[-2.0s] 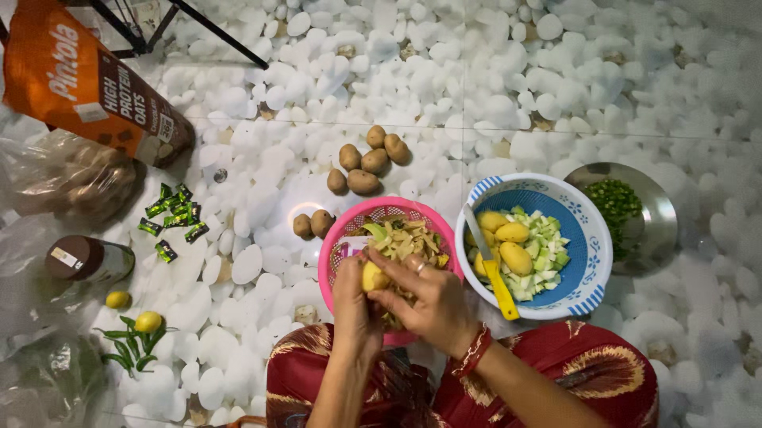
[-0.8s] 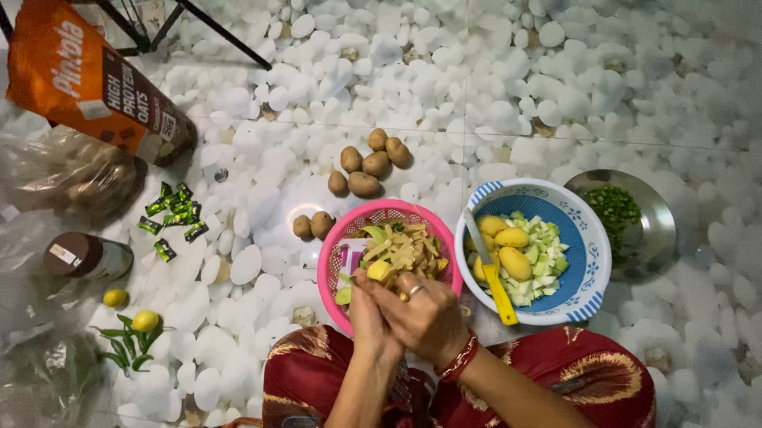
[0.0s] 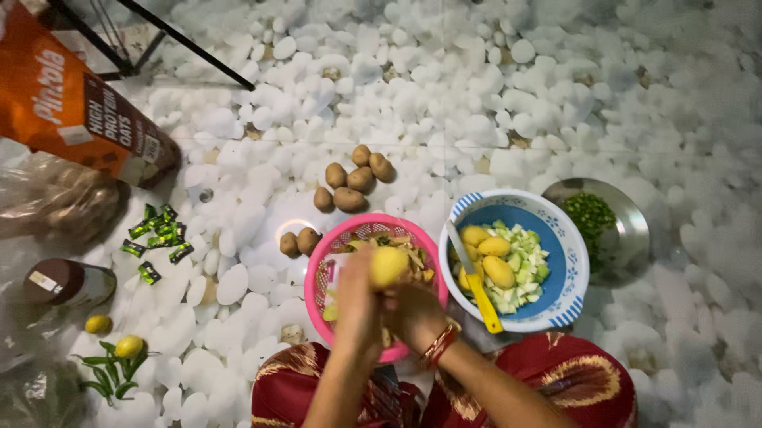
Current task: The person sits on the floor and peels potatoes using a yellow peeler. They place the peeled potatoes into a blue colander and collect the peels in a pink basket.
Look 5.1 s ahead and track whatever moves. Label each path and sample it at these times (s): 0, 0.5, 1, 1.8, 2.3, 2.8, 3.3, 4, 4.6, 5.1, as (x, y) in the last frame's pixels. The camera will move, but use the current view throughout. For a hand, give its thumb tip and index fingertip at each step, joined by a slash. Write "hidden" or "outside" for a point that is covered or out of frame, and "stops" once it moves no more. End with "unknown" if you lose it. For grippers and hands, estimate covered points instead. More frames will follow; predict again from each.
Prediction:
peeled yellow potato: (388, 266) (526, 287) stops
small potato: (308, 241) (308, 241) (308, 241) (346, 272) (359, 285) (364, 283) (362, 286) (360, 286) (363, 289) (367, 285)
yellow peeler: (400, 300) (412, 301) (422, 303) hidden hidden hidden hidden hidden hidden hidden
left hand: (367, 253)/(381, 258) (442, 248)/(440, 241) (299, 232)/(287, 231) (326, 252)/(352, 264) (337, 273)/(360, 261) (341, 270)/(378, 261) (340, 271)/(378, 268) (333, 279)/(363, 262) (340, 280)/(367, 268) (341, 266)/(369, 267)
right hand: (379, 305)/(380, 296) (368, 306)/(359, 282) (374, 308)/(365, 280) (355, 298)/(354, 247) (361, 309)/(358, 253) (369, 309)/(368, 255) (367, 310)/(354, 270) (369, 312)/(367, 265) (362, 317)/(360, 260) (372, 296)/(369, 255)

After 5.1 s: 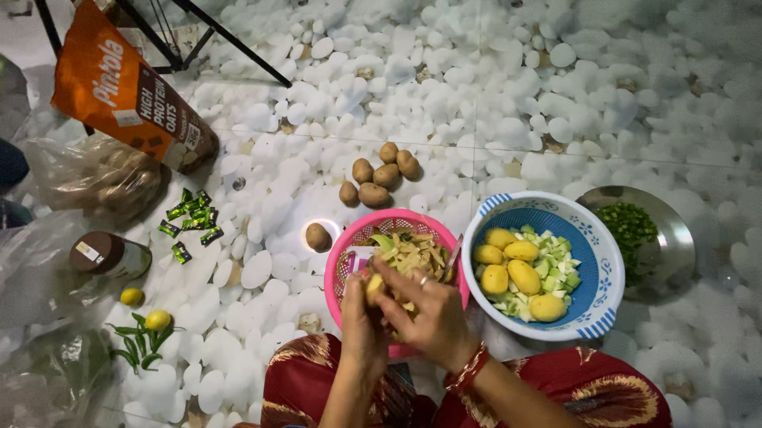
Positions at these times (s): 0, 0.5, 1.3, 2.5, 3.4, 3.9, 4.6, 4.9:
right hand: (380, 299)/(379, 257) (380, 312)/(358, 290) (384, 290)/(374, 260) (379, 312)/(357, 286) (382, 304)/(376, 264) (379, 313)/(377, 266) (380, 303)/(381, 255) (400, 259)/(405, 219)

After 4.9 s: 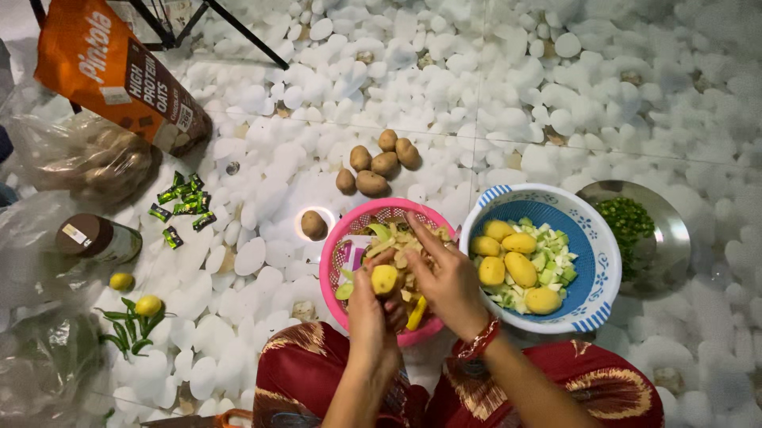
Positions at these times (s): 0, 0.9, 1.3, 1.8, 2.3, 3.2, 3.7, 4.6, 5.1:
small potato: (383, 279) (389, 275) (386, 282) (382, 284) (371, 285) (362, 283) (377, 283) (360, 300) (349, 292)
yellow peeler: hidden hidden hidden (418, 313) (421, 315) hidden hidden (408, 299) (379, 311)
left hand: (358, 268)/(391, 255) (367, 263)/(399, 268) (368, 260)/(391, 269) (362, 261)/(385, 260) (355, 266)/(382, 269) (333, 260)/(379, 263) (352, 262)/(378, 267) (361, 299)/(364, 279) (324, 294)/(352, 281)
right hand: (404, 250)/(411, 209) (399, 275)/(394, 240) (386, 307)/(385, 249) (383, 311)/(381, 257) (381, 313)/(377, 263) (383, 299)/(386, 252) (380, 314)/(356, 284) (405, 280)/(401, 260) (382, 279)/(392, 258)

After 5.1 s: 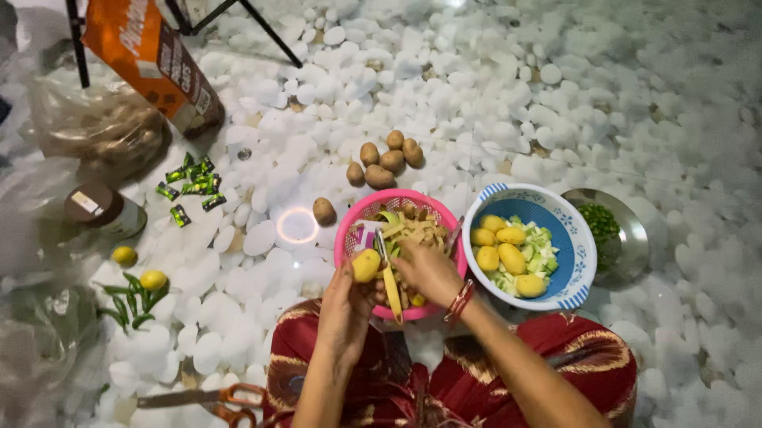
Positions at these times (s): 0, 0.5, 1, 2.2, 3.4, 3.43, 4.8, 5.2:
small potato: (366, 265) (365, 277) (368, 275) (381, 269) (519, 220) stops
yellow peeler: (389, 278) (389, 278) (389, 278) (389, 278) (380, 279) (379, 280) (425, 275) (415, 251)
yellow-handled knife: (450, 246) (440, 263) (444, 245) (427, 257) (420, 248) (419, 249) (425, 255) (425, 255)
left hand: (347, 262)/(370, 254) (345, 267)/(369, 264) (347, 257)/(377, 259) (373, 241)/(401, 253) (397, 310)/(370, 318) (396, 309)/(370, 317) (405, 255)/(399, 252) (369, 238)/(353, 226)
right hand: (390, 259)/(398, 242) (433, 265)/(451, 235) (451, 249)/(445, 236) (422, 269)/(415, 270) (412, 263)/(418, 244) (410, 263)/(417, 245) (404, 286)/(400, 268) (408, 261)/(414, 248)

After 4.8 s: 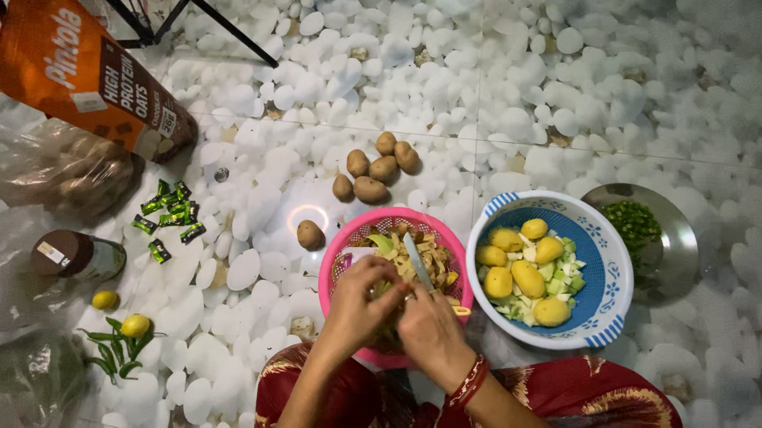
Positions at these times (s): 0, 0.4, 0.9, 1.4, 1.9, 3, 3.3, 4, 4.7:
small potato: (310, 234) (310, 234) (304, 228) (315, 243) (385, 305) (397, 316) (395, 320) (402, 297) (386, 318)
yellow peeler: (429, 303) (414, 281) (425, 286) (424, 291) (429, 311) (467, 351) hidden hidden hidden
left hand: (403, 286)/(396, 280) (363, 260)/(345, 246) (321, 223)/(290, 227) (289, 235)/(312, 237) (356, 282)/(392, 276) (360, 295)/(394, 284) (361, 290)/(391, 280) (365, 288)/(404, 278) (354, 294)/(387, 280)
right hand: (407, 313)/(401, 292) (407, 291)/(415, 271) (406, 292)/(403, 270) (408, 297)/(389, 265) (392, 339)/(392, 278) (402, 348)/(371, 341) (401, 362)/(403, 293) (403, 336)/(383, 309) (392, 354)/(387, 296)

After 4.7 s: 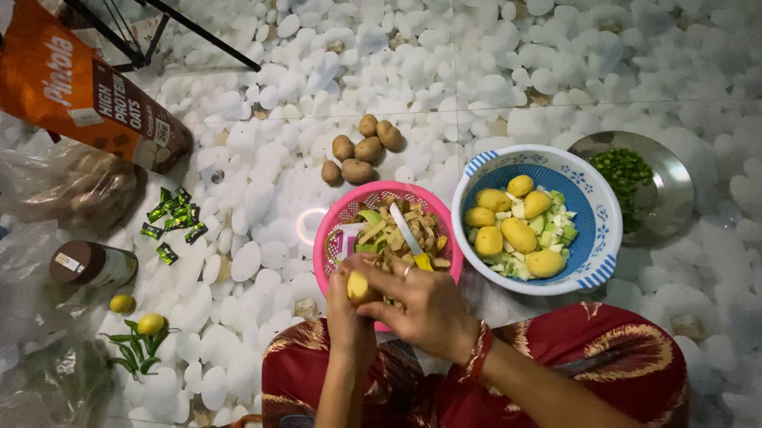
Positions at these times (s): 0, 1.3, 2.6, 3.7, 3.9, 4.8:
small potato: (361, 287) (365, 280) (368, 280) (371, 277) (378, 265) (367, 280)
left hand: (335, 271)/(366, 257) (334, 259)/(378, 256) (346, 267)/(373, 256) (345, 269)/(380, 254) (345, 264)/(384, 253) (349, 252)/(373, 256)
right hand: (364, 315)/(353, 261) (374, 313)/(339, 299) (367, 310)/(368, 252) (371, 309)/(375, 247) (379, 298)/(360, 267) (375, 289)/(360, 254)

